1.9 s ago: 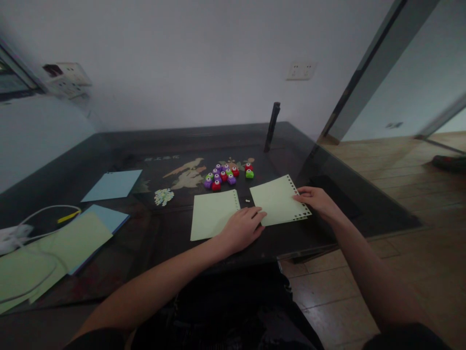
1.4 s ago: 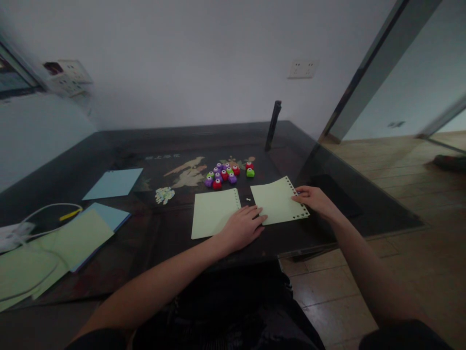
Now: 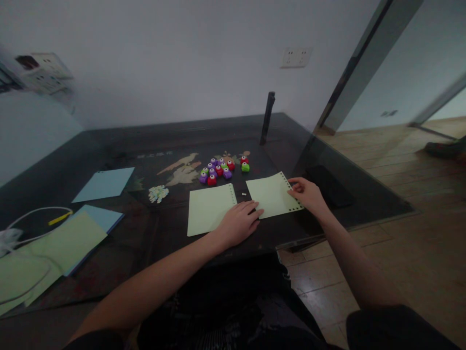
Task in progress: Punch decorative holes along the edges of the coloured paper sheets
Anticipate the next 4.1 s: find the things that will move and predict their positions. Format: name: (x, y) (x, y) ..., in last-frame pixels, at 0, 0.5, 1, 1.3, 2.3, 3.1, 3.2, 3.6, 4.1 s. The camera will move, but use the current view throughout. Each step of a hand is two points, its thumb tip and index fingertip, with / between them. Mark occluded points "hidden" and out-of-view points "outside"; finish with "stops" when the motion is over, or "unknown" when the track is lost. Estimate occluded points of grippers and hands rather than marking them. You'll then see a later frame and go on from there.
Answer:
left hand: (258, 221)/(263, 212) (258, 222)/(263, 212) (258, 222)/(263, 212) (257, 221)/(263, 212) (259, 220)/(265, 204) (205, 200)/(202, 185) (205, 200)/(203, 186) (204, 200)/(203, 189) (202, 196)/(201, 188)
right hand: (289, 191)/(288, 183) (290, 192)/(288, 183) (290, 192)/(287, 184) (290, 192)/(288, 184) (289, 189)/(286, 183) (226, 194)/(225, 182) (227, 195)/(225, 184) (228, 194)/(225, 185) (227, 187)/(229, 186)

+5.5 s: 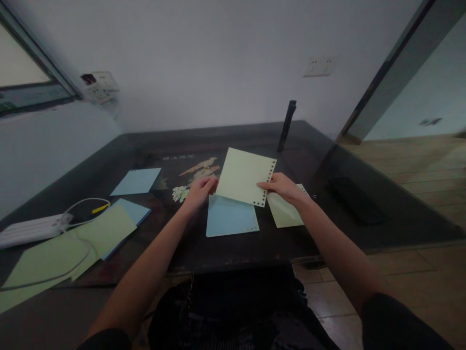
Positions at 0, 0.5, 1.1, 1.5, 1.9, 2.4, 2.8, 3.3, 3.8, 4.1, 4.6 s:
pale green punched paper sheet: (245, 176) (274, 158) (273, 156) (274, 157) (271, 156) (263, 158) stops
red craft punch: hidden (230, 183) (237, 177) (253, 185) (254, 188) stops
left hand: (218, 179)/(221, 184) (233, 185)/(230, 179) (243, 182)/(240, 177) (260, 186)/(259, 182) (257, 186)/(257, 182) (259, 187)/(256, 186) (261, 189)/(258, 187) stops
right hand: (258, 184)/(258, 184) (277, 173)/(278, 171) (273, 174)/(275, 172) (272, 175)/(274, 171) (269, 176)/(271, 175) (266, 178)/(267, 180) (263, 181)/(264, 182) stops

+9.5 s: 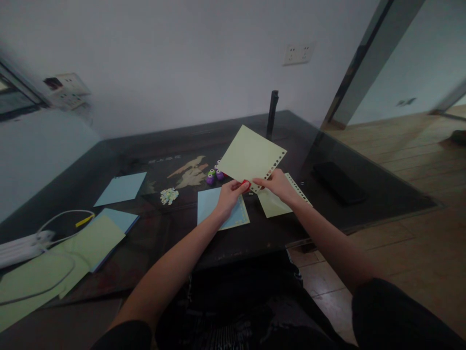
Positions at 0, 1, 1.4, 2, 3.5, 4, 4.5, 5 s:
pale green punched paper sheet: (250, 157) (261, 151) (261, 150) (269, 147) (290, 144) (282, 148) (263, 171) (273, 181)
red craft punch: (245, 184) (247, 186) (248, 192) (243, 183) (252, 167) stops
left hand: (250, 183)/(249, 186) (253, 192)/(250, 181) (249, 200)/(254, 183) (247, 186)/(247, 179) (253, 171)/(252, 167) (246, 159)/(249, 158) (241, 159)/(242, 148) (249, 170)/(251, 165)
right hand: (253, 180)/(254, 179) (258, 173)/(259, 168) (259, 172)/(259, 167) (264, 167)/(264, 164) (286, 164)/(286, 164) (284, 166)/(282, 165) (273, 181)/(270, 178) (287, 171)/(287, 163)

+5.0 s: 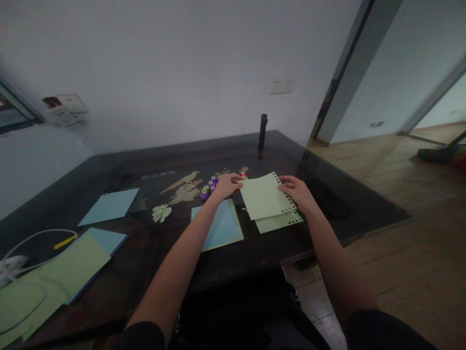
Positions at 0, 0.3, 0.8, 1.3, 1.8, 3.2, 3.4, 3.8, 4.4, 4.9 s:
pale green punched paper sheet: (265, 196) (274, 206) (273, 208) (274, 209) (274, 210) (266, 211) stops
left hand: (242, 185)/(245, 181) (249, 193)/(252, 191) (250, 197)/(253, 194) (249, 198)/(252, 195) (248, 199)/(252, 196) (214, 208)/(217, 204) (216, 211)/(217, 203) (218, 214)/(217, 203) (218, 214)/(215, 204) (215, 213)/(213, 204)
right hand: (278, 187)/(278, 179) (285, 193)/(283, 185) (286, 197)/(283, 192) (286, 199)/(282, 193) (286, 199)/(282, 193) (226, 204)/(225, 199) (227, 207)/(225, 197) (228, 209)/(225, 199) (228, 206)/(229, 203) (227, 210)/(230, 207)

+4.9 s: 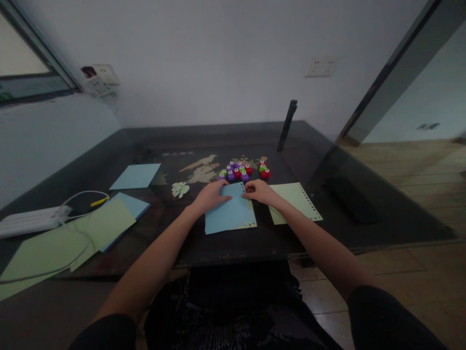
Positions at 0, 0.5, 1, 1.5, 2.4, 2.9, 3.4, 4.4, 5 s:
light blue punched paper sheet: (229, 207) (227, 197) (233, 173) (231, 175) (213, 162) (204, 155) (206, 158) (231, 172) (229, 169)
purple craft punch: (245, 176) (245, 176) (245, 176) (245, 176) (245, 176) (245, 176) (245, 174) (261, 181) (260, 180)
left hand: (230, 197)/(230, 188) (219, 182)/(218, 182) (219, 177)/(220, 179) (226, 187)/(224, 183) (215, 178)/(211, 172) (209, 172)/(204, 165) (211, 174)/(207, 170) (233, 188)/(229, 190) (229, 187)/(225, 193)
right hand: (243, 196)/(246, 194) (242, 194)/(245, 193) (251, 177)/(252, 176) (257, 164)/(252, 173) (255, 167)/(252, 175) (254, 177)/(253, 179) (242, 175)/(249, 173) (255, 187)/(255, 179) (258, 181)/(257, 177)

